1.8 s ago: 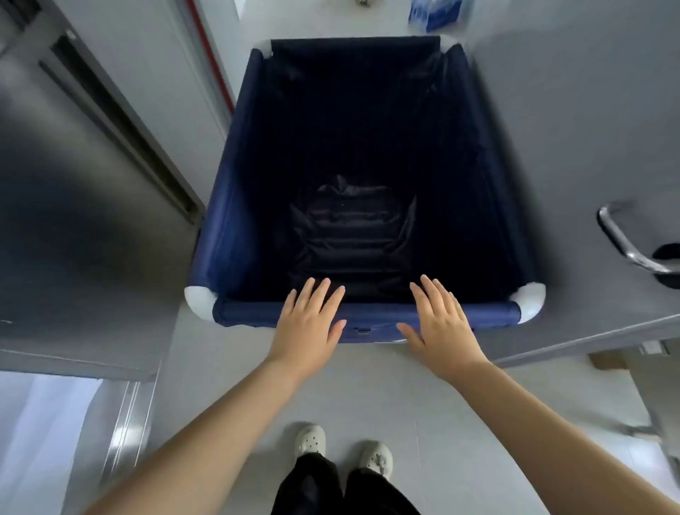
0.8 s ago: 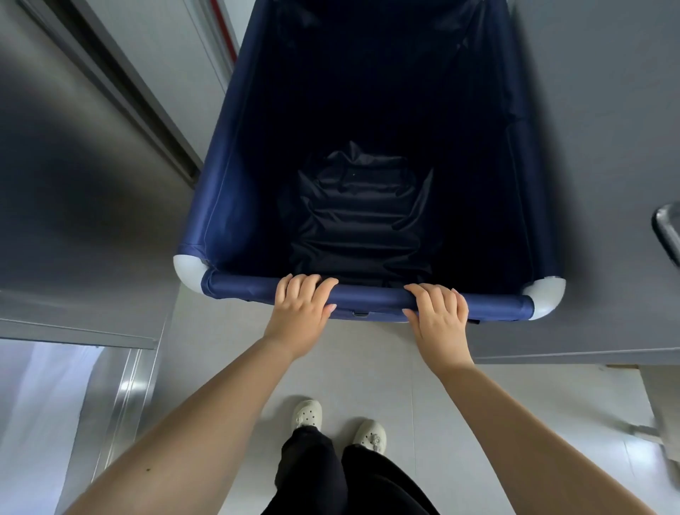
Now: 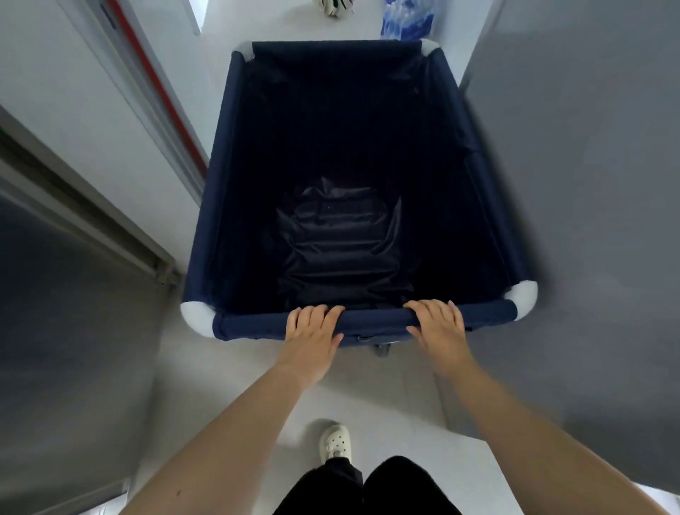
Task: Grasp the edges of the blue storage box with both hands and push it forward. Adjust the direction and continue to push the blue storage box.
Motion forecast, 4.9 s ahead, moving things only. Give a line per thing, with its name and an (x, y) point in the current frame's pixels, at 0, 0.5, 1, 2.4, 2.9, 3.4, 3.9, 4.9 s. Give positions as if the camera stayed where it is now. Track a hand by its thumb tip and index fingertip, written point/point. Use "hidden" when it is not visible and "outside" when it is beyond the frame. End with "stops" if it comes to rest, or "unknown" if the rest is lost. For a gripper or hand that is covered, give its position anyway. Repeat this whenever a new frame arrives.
blue fabric storage cart: (348, 193) (345, 127) (347, 61) outside outside outside outside outside
left hand: (336, 338)/(333, 311) (338, 251)/(338, 225) (336, 157)/(335, 145) (346, 34)/(344, 18) (388, 2)/outside outside outside outside
right hand: (409, 325)/(408, 305) (396, 246)/(403, 228) (386, 159)/(390, 147) (380, 18)/(380, 23) outside outside outside outside

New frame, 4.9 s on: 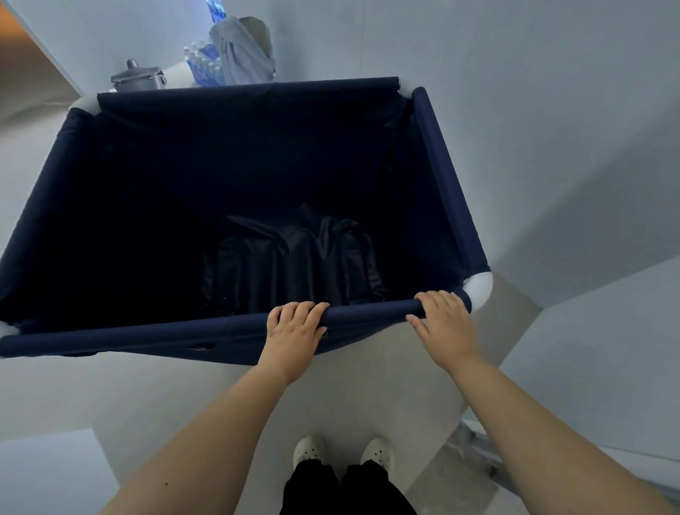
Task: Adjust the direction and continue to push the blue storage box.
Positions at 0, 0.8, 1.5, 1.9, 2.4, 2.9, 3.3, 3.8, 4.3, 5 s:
blue fabric storage cart: (246, 218) (355, 245) (411, 264) (389, 266) (282, 249) (173, 214) (117, 178) (117, 158) (186, 139) (314, 150)
left hand: (321, 325)/(320, 302) (426, 378)/(431, 351) (376, 395)/(401, 366) (307, 377)/(314, 352) (197, 350)/(206, 329) (91, 308)/(106, 279) (83, 278)/(87, 254) (118, 254)/(114, 234) (179, 238)/(176, 218) (275, 257)/(282, 228)
right hand: (409, 313)/(418, 295) (529, 381)/(540, 361) (585, 441)/(597, 419) (390, 393)/(406, 377) (252, 364)/(275, 351) (150, 316)/(161, 291) (139, 274)/(158, 255) (168, 226)/(183, 214) (231, 208)/(246, 200) (337, 234)/(351, 225)

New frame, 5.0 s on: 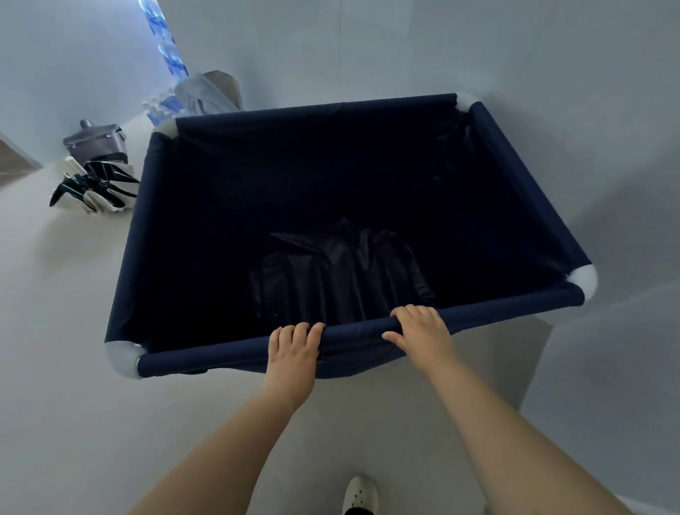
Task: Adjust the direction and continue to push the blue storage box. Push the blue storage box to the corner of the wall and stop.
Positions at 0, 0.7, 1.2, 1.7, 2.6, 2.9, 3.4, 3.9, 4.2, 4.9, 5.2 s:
blue fabric storage cart: (338, 236) (452, 267) (477, 282) (434, 282) (409, 226) (387, 202) (358, 180) (261, 159) (225, 157) (258, 160) (325, 167)
left hand: (310, 363)/(315, 329) (373, 391)/(395, 354) (404, 399)/(440, 366) (266, 307)/(285, 278) (290, 190)/(306, 189) (293, 185)/(311, 185) (286, 177)/(305, 177) (198, 170)/(212, 167) (160, 170)/(173, 167) (191, 165)/(208, 168) (244, 170)/(262, 173)
right hand: (380, 330)/(392, 314) (468, 386)/(481, 369) (508, 411)/(523, 389) (326, 317)/(336, 299) (282, 202)/(304, 196) (285, 205)/(301, 217) (257, 224)/(276, 234) (165, 212)/(180, 226) (124, 216)/(134, 228) (168, 214)/(186, 231) (224, 217)/(242, 234)

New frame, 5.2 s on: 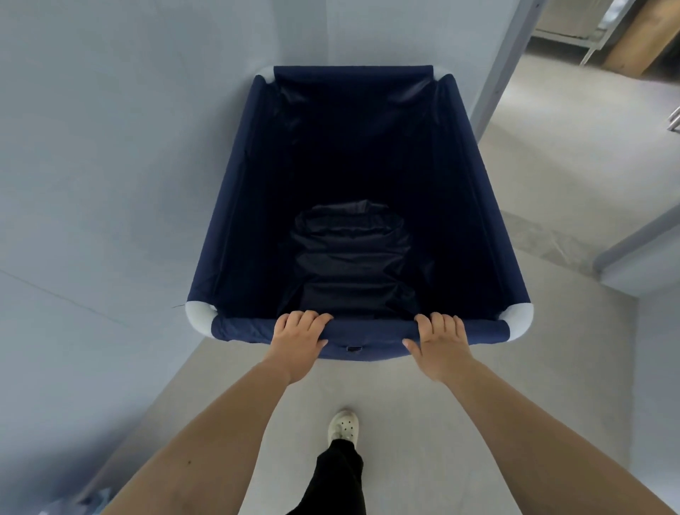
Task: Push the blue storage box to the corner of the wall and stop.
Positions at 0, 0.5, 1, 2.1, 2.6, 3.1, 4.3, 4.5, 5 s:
blue fabric storage cart: (357, 212) (367, 156) (368, 159) (352, 254) (352, 220) (364, 155) (340, 142) stops
left hand: (326, 337)/(326, 314) (309, 265)/(312, 246) (318, 258)/(316, 240) (316, 404)/(306, 379) (309, 360)/(301, 338) (302, 260)/(299, 241) (253, 213)/(255, 200) (248, 213)/(252, 197) (255, 203)/(260, 185)
right hand: (405, 335)/(417, 313) (386, 270)/(395, 255) (391, 270)/(394, 254) (417, 394)/(411, 370) (406, 354)/(402, 334) (384, 264)/(384, 249) (320, 238)/(327, 224) (315, 238)/(322, 223) (316, 226)/(328, 211)

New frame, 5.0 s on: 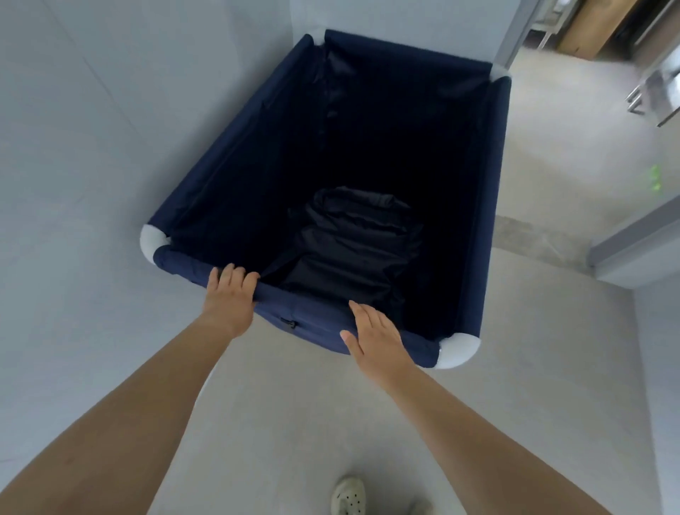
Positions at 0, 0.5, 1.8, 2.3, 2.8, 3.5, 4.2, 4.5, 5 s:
blue fabric storage cart: (353, 200) (398, 188) (421, 140) (405, 135) (400, 122) (399, 122) (398, 121) (399, 126) (387, 140)
left hand: (250, 294)/(253, 268) (475, 247)/(453, 223) (500, 156)/(480, 141) (480, 151)/(459, 142) (474, 148)/(453, 138) (472, 145)/(450, 137) (469, 153)/(452, 139) (463, 168)/(440, 166) (461, 170)/(440, 166)
right hand: (344, 327)/(353, 299) (502, 242)/(498, 219) (503, 126)/(486, 121) (478, 121)/(465, 116) (476, 118)/(465, 114) (473, 118)/(459, 116) (476, 117)/(460, 111) (477, 114)/(460, 99) (469, 121)/(456, 102)

